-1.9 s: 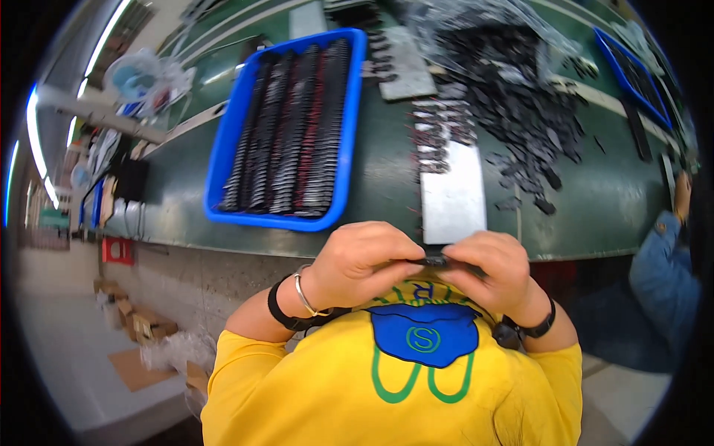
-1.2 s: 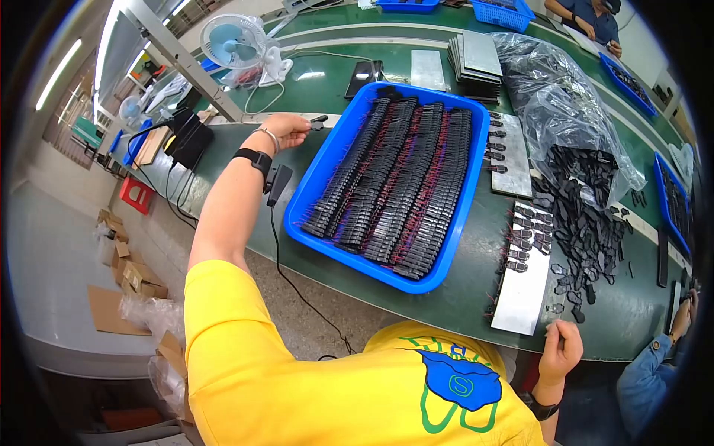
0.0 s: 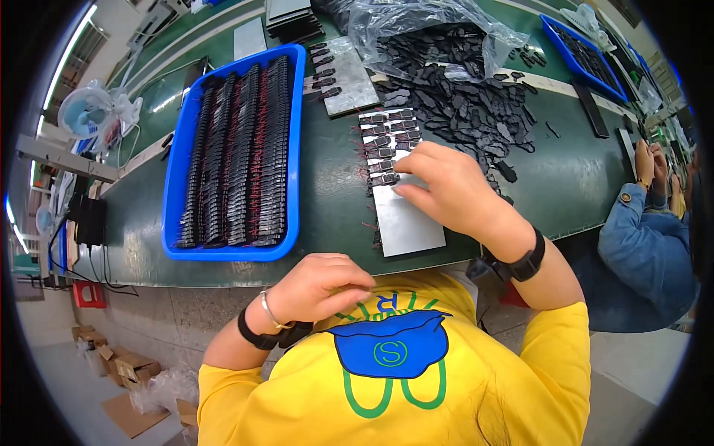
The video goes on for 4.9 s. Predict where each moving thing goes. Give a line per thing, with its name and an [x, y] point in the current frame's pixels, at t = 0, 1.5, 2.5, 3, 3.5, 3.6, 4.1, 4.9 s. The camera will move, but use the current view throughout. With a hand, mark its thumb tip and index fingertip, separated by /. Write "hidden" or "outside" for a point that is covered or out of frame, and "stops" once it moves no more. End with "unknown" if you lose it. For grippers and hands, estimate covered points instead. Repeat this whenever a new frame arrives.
small black part with red wires: [386, 180] [401, 245] [396, 248] [398, 244] [396, 244] [397, 246] [401, 251] [406, 248]
left hand: [363, 300]/[367, 290] [385, 251]/[392, 241] [382, 255]/[390, 236] [389, 253]/[393, 229] stops
right hand: [406, 184]/[407, 172] [407, 254]/[405, 233] [404, 261]/[405, 244] [407, 256]/[408, 240] unknown

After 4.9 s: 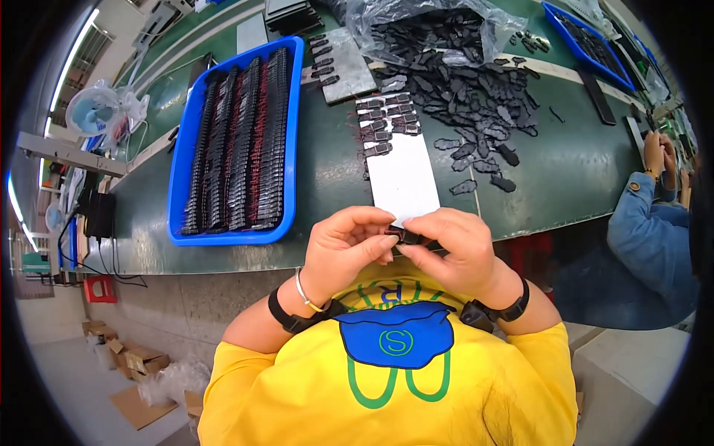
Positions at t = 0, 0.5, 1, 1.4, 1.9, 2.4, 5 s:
small black part with red wires: [402, 234] [389, 230] [397, 232] [398, 233] [391, 239] [384, 245] [384, 241]
left hand: [386, 241]/[389, 217] [384, 238]/[385, 216] [377, 225]/[382, 219] [376, 224]/[383, 221] [374, 230]/[381, 233] [357, 232]/[363, 233] [358, 231]/[364, 229]
right hand: [406, 248]/[409, 226] [405, 242]/[406, 228] [408, 241]/[409, 226] [410, 242]/[409, 229] [405, 248]/[404, 233] [470, 204]/[464, 191] [464, 198]/[457, 183]

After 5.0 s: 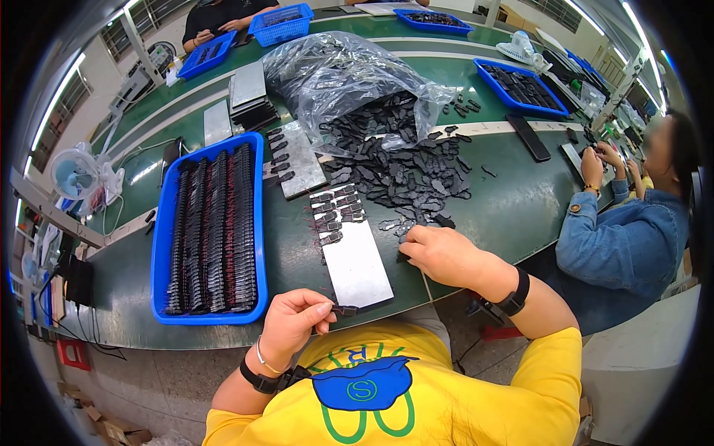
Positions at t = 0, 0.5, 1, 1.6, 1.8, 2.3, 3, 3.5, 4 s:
flat black plastic cover: [403, 258] [407, 258] [402, 259] [340, 302] [341, 301] [339, 300] [340, 301] [339, 303] [345, 312]
left hand: [323, 305]/[328, 303] [323, 305]/[329, 304] [326, 292]/[332, 293] [333, 294]/[340, 296] [333, 295]/[340, 294] [335, 298]/[343, 296] [336, 302]/[344, 300] [347, 318]/[344, 307] [339, 327]/[334, 316]
right hand: [413, 263]/[405, 251] [420, 261]/[416, 254] [420, 266]/[417, 251] [369, 310]/[364, 296] [370, 310]/[363, 296] [371, 308]/[365, 296] [372, 308]/[365, 296] [368, 311]/[360, 300] [361, 328]/[359, 309]

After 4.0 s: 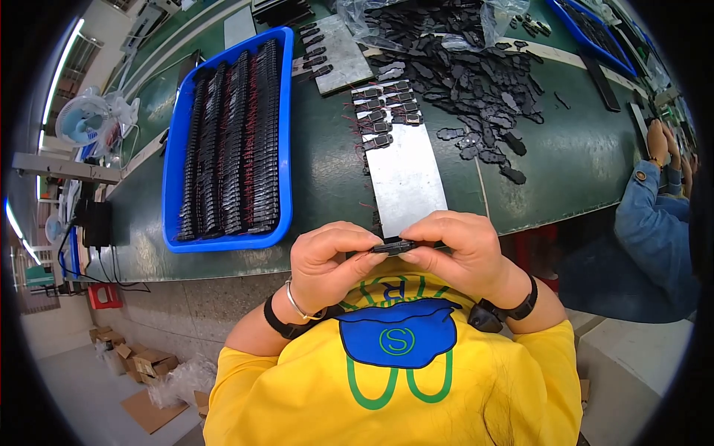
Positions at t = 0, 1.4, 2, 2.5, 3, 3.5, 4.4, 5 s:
small black part with red wires: [393, 246] [396, 252] [394, 252] [386, 248] [382, 266] [195, 162] [205, 76] hidden
flat black plastic cover: [395, 245] [397, 250] [395, 251] [389, 248] [383, 265] [196, 162] [205, 76] hidden
left hand: [379, 257]/[375, 243] [387, 260]/[385, 248] [372, 253]/[377, 237] [373, 256]/[374, 244] [361, 275]/[361, 263] [188, 176]/[186, 166] [197, 84]/[197, 77] [244, 283]/[227, 252]
right hand: [406, 261]/[407, 238] [409, 257]/[407, 245] [410, 257]/[409, 246] [403, 259]/[401, 244] [393, 268]/[400, 263] [482, 202]/[489, 210] [483, 208]/[491, 213] [487, 214]/[492, 221]

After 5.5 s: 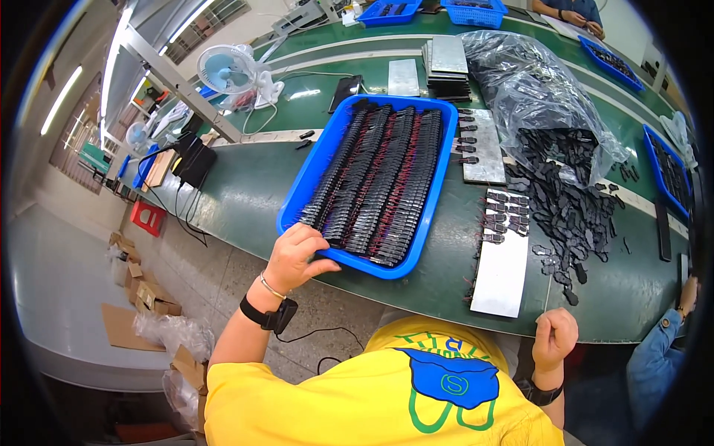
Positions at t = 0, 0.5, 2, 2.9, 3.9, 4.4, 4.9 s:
blue plastic tray of black parts: [373, 183] [359, 183] stops
small black part with red wires: [493, 239] [493, 239] [491, 287] [489, 302] [491, 293] [485, 311] [479, 310]
left hand: [338, 265]/[327, 247] [323, 268]/[310, 255] [479, 281]/[485, 277] [473, 305]/[481, 299] [481, 287]/[482, 291] [467, 295]/[467, 302] [460, 295]/[462, 299]
right hand: [544, 316]/[545, 323] [541, 317]/[545, 322] [495, 297]/[502, 283] [492, 312]/[497, 299] [497, 309]/[500, 297] [526, 313]/[540, 297] [570, 306]/[576, 295]

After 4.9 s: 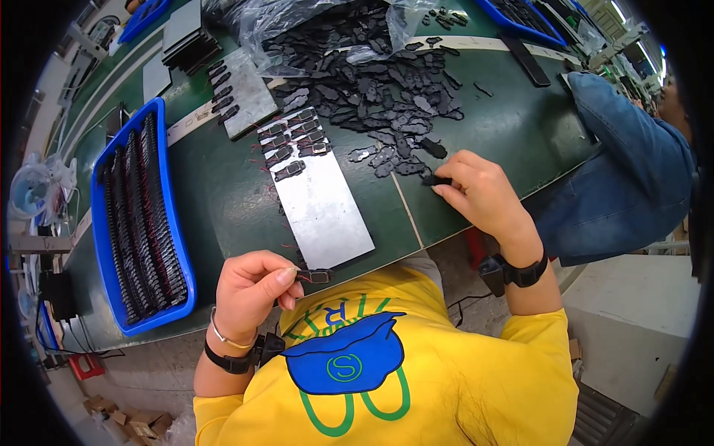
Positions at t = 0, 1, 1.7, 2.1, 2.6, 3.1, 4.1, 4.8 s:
small black part with red wires: [316, 277] [329, 268] [330, 270] [325, 265] [323, 273] [324, 283] [284, 242] [247, 222]
flat black plastic cover: [436, 181] [336, 268] [336, 269] [327, 266] [325, 271] [326, 282] [284, 242] [247, 222]
left hand: [286, 273]/[294, 274] [318, 257]/[331, 263] [317, 261]/[332, 266] [328, 276]/[327, 269] [314, 283]/[309, 272] [319, 287]/[315, 277] [278, 259]/[276, 249] [244, 229]/[236, 216]
right hand: [444, 188]/[444, 173] [355, 267]/[344, 256] [354, 271]/[346, 257] [348, 271]/[339, 258] [338, 286]/[331, 259] [337, 286]/[338, 274] [335, 258]/[342, 249] [315, 180]/[310, 167]

